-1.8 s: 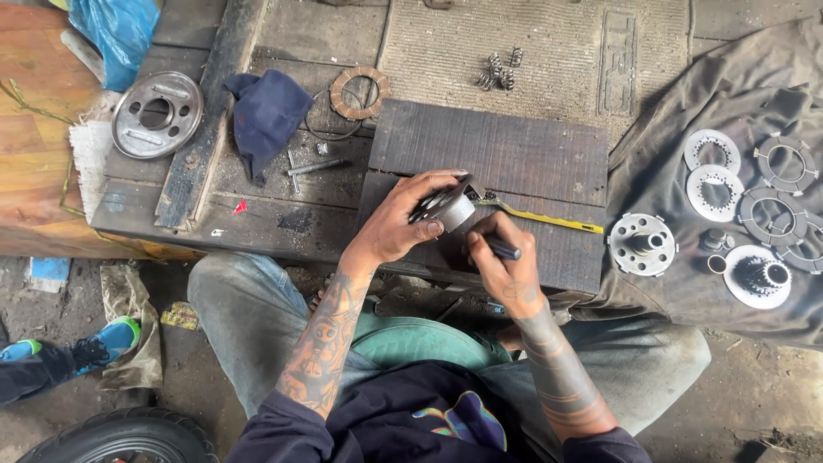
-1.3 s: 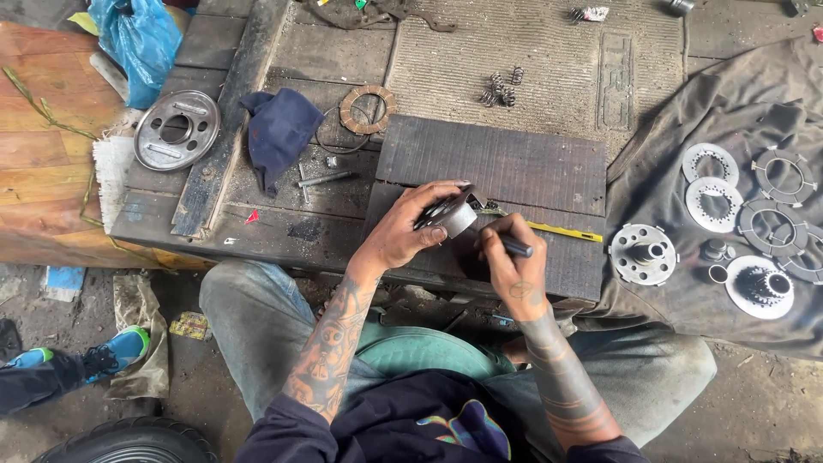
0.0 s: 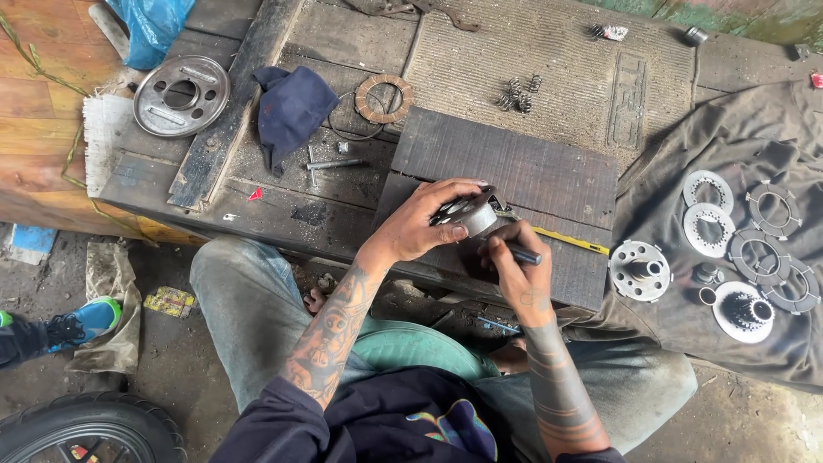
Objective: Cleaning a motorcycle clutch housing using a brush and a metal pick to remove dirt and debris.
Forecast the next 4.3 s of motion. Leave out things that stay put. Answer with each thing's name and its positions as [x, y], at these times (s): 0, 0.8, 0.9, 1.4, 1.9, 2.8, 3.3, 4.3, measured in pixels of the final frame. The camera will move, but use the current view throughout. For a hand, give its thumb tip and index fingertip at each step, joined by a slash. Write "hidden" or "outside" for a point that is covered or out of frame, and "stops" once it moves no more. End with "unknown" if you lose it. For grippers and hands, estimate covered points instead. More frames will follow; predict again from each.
right hand: [489, 237]/[487, 247] [508, 229]/[504, 239] [491, 237]/[490, 243] [491, 243]/[490, 250] [489, 243]/[492, 249] [498, 232]/[494, 243] [494, 227]/[493, 245] [486, 244]/[485, 237]

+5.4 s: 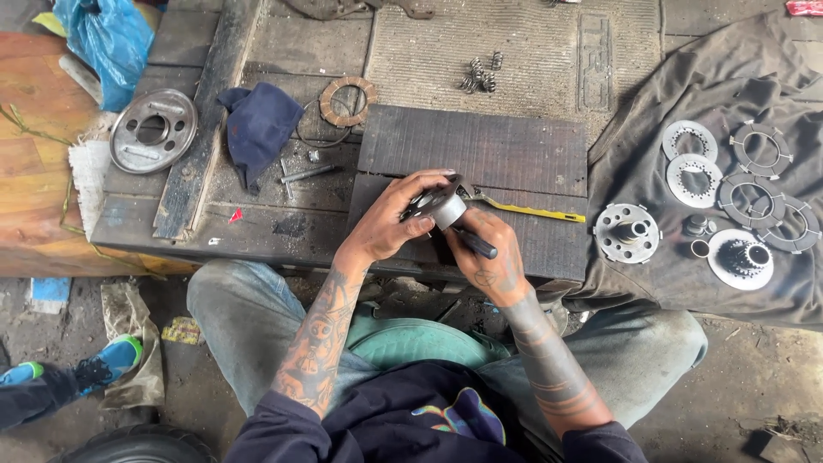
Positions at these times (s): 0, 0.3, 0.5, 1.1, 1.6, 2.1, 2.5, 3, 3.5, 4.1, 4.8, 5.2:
left hand: [437, 226]/[452, 187] [434, 225]/[450, 185] [433, 224]/[450, 184] [435, 228]/[450, 186] [440, 225]/[453, 186] [438, 225]/[451, 183] [432, 221]/[448, 182] [428, 207]/[449, 178] [424, 206]/[445, 179] [428, 209]/[447, 176] stops

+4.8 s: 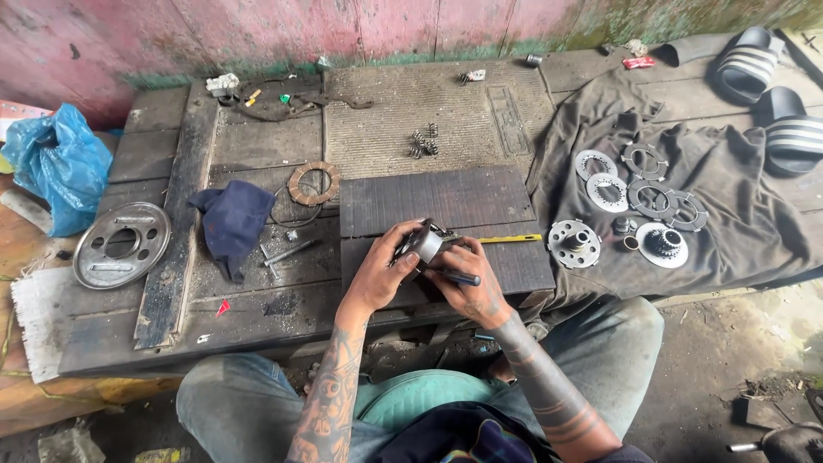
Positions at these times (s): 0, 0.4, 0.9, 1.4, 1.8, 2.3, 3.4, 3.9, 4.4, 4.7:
left hand: [423, 251]/[426, 224] [422, 251]/[425, 225] [421, 251]/[425, 225] [421, 252]/[424, 225] [429, 266]/[419, 228] [416, 255]/[414, 219] [418, 259]/[421, 235] [424, 260]/[419, 235] [425, 252]/[422, 232] [425, 253]/[421, 233]
right hand: [426, 272]/[432, 269] [426, 272]/[432, 270] [428, 271]/[433, 267] [429, 266]/[435, 265] [423, 273]/[434, 269] [433, 257]/[435, 251] stops

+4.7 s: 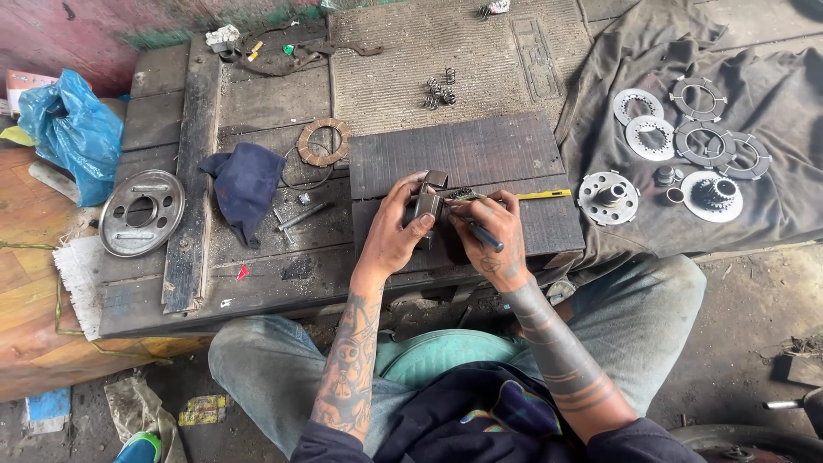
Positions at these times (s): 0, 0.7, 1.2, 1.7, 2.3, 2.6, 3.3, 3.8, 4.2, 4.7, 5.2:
left hand: [438, 215]/[435, 193] [435, 213]/[439, 193] [428, 212]/[439, 194] [430, 211]/[439, 191] [426, 210]/[438, 194] stops
right hand: [452, 215]/[455, 216] [455, 213]/[457, 215] [452, 218]/[453, 219] [449, 222]/[452, 219] [451, 216]/[456, 214] [447, 225]/[451, 220] [445, 229]/[447, 222] [442, 230]/[447, 224] [448, 221]/[451, 221] stops

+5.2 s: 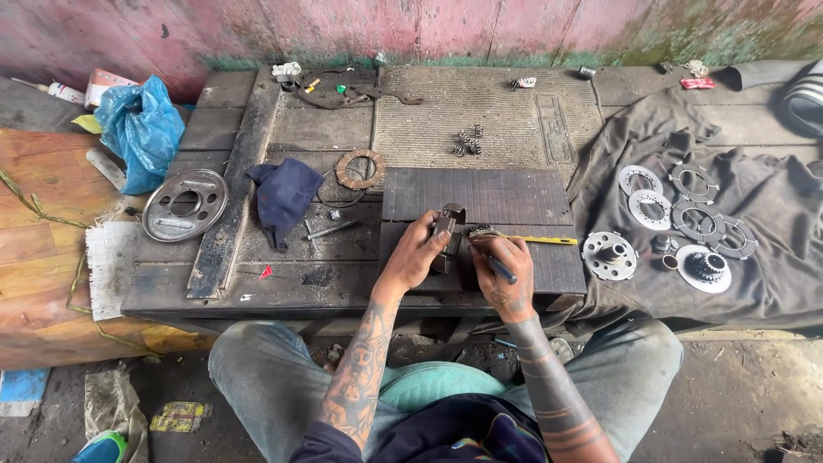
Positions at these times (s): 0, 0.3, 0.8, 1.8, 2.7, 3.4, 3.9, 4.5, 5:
black-handled metal pick: [492, 262] [487, 264] [484, 264] [481, 257] [481, 259] [490, 264] [483, 275] [483, 274] [482, 280]
left hand: [451, 230]/[450, 216] [442, 234]/[448, 223] [443, 246]/[453, 210] [437, 246]/[448, 215] [435, 250]/[449, 215] [436, 245]/[448, 216] [450, 250]/[453, 217] [460, 246]/[458, 215] [457, 245]/[457, 214]
right hand: [470, 245]/[472, 247] [469, 246]/[468, 245] [461, 257]/[466, 255] [459, 251]/[462, 248] [457, 255]/[459, 250] [466, 254]/[469, 258] [462, 258]/[468, 265] stops

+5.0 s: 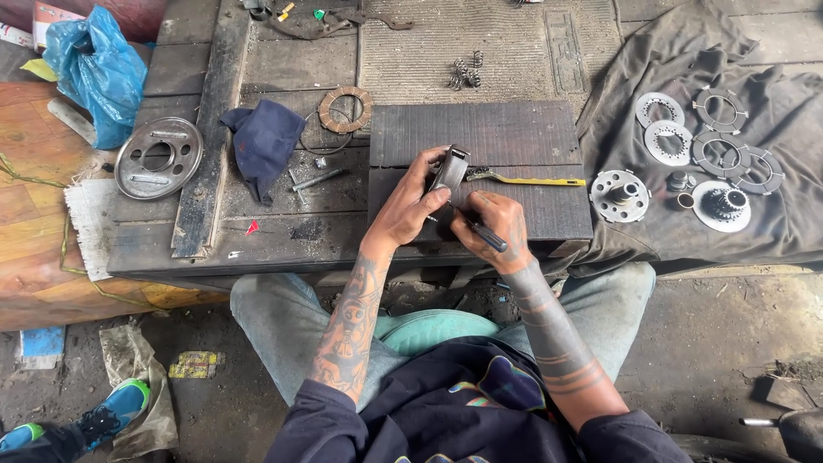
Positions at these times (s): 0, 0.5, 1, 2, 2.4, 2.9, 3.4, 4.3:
round metal clutch housing: [447, 176] [449, 177] [450, 179] [450, 174] [436, 179] [422, 173] [436, 174] [438, 176]
black-handled metal pick: [480, 229] [492, 215] [489, 217] [487, 220] [485, 216] [481, 220] [478, 218] [476, 214]
left hand: [451, 192]/[451, 156] [445, 185]/[459, 154] [445, 187]/[458, 154] [444, 184]/[454, 155] [431, 185]/[447, 154] [420, 180]/[421, 167] [432, 186]/[443, 176] [433, 188]/[444, 176]
right hand: [455, 209]/[467, 217] [461, 207]/[466, 209] [461, 207]/[465, 208] [460, 202]/[466, 204] [462, 197]/[467, 201] [453, 203]/[461, 207] [443, 209]/[453, 210] [446, 203]/[454, 208]

